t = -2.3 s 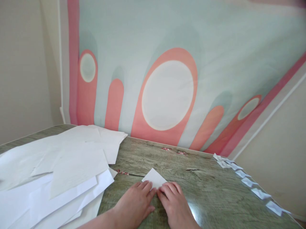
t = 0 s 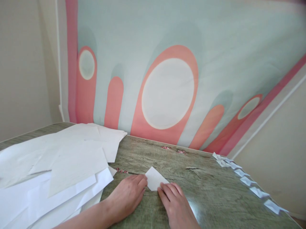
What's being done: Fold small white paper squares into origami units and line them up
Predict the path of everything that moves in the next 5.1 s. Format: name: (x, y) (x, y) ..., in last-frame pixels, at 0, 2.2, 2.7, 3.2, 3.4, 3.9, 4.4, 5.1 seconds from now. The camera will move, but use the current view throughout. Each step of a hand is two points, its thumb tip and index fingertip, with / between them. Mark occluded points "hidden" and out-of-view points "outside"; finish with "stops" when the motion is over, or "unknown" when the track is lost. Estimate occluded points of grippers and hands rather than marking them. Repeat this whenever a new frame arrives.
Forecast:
small folded white origami paper: (154, 179) (152, 185) (153, 184) stops
right hand: (162, 196)/(157, 190) (160, 200)/(155, 190) (160, 200)/(155, 190) (158, 200)/(154, 191) (158, 199)/(153, 192) (163, 206)/(153, 194) (170, 210)/(156, 190) (164, 222)/(154, 199)

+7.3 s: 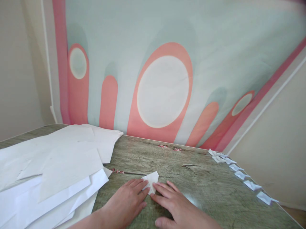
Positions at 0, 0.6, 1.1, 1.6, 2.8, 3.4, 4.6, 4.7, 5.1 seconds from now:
left hand: (144, 202)/(152, 193) (147, 203)/(151, 193) (149, 210)/(151, 193) (138, 202)/(140, 186) (150, 217)/(152, 197) (151, 218)/(153, 197) (149, 221)/(156, 203) (149, 221)/(157, 206) (152, 223)/(156, 199)
right hand: (158, 228)/(150, 195) (155, 226)/(149, 194) (152, 228)/(148, 194) (152, 227)/(149, 196) (156, 185)/(158, 188) (157, 187)/(157, 189) (157, 186)/(156, 187) (157, 187)/(156, 188) (158, 207)/(152, 196)

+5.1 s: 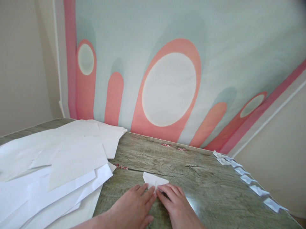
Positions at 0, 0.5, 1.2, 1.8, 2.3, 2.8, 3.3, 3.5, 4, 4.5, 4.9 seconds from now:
small folded white origami paper: (154, 181) (156, 182) (155, 184) (154, 185) (154, 184) (154, 188) stops
left hand: (154, 220)/(158, 196) (151, 225)/(157, 196) (147, 195)/(158, 187) (151, 193)/(155, 194) (149, 182)/(150, 174) (148, 188)/(147, 179) (148, 190)/(148, 180) (149, 190)/(150, 180) stops
right hand: (160, 205)/(154, 193) (180, 191)/(167, 183) (159, 203)/(155, 190) (159, 198)/(154, 192) (160, 189)/(159, 184) (161, 192)/(161, 181) (160, 194)/(162, 183) (160, 194)/(162, 183) (161, 193)/(162, 183) (160, 194)/(160, 182) (160, 194)/(160, 184)

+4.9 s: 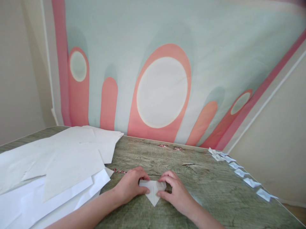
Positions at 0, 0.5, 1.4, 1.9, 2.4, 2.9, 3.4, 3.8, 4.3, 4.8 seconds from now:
left hand: (148, 191)/(149, 184) (147, 190)/(149, 183) (148, 191)/(150, 184) (148, 191)/(151, 184) (147, 193)/(157, 180) (149, 191)/(155, 181) (149, 183)/(151, 186) (152, 188)/(154, 189) (151, 190)/(150, 192) (150, 194)/(151, 194)
right hand: (158, 195)/(158, 185) (159, 195)/(159, 184) (160, 195)/(160, 185) (160, 195)/(160, 187) (159, 196)/(159, 189) (160, 195)/(159, 186) (159, 192)/(157, 186) (159, 187)/(157, 187) stops

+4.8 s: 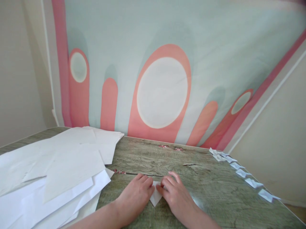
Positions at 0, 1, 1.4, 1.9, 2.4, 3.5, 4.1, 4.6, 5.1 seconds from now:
small folded white origami paper: (155, 192) (156, 190) (157, 190) (155, 190) (154, 189) (155, 190) (155, 191) (155, 194) (156, 182)
left hand: (150, 195)/(152, 194) (150, 202)/(154, 187) (149, 198)/(151, 189) (150, 200)/(153, 185) (144, 197)/(147, 185) (145, 200)/(146, 190) (147, 188)/(144, 186) (148, 196)/(147, 182) (152, 188)/(152, 185)
right hand: (160, 189)/(158, 191) (164, 193)/(159, 189) (168, 192)/(163, 192) (160, 191)/(157, 187) (162, 193)/(158, 186) (168, 182)/(163, 180) (165, 192)/(165, 187) (166, 196)/(166, 189) (164, 184)/(166, 189)

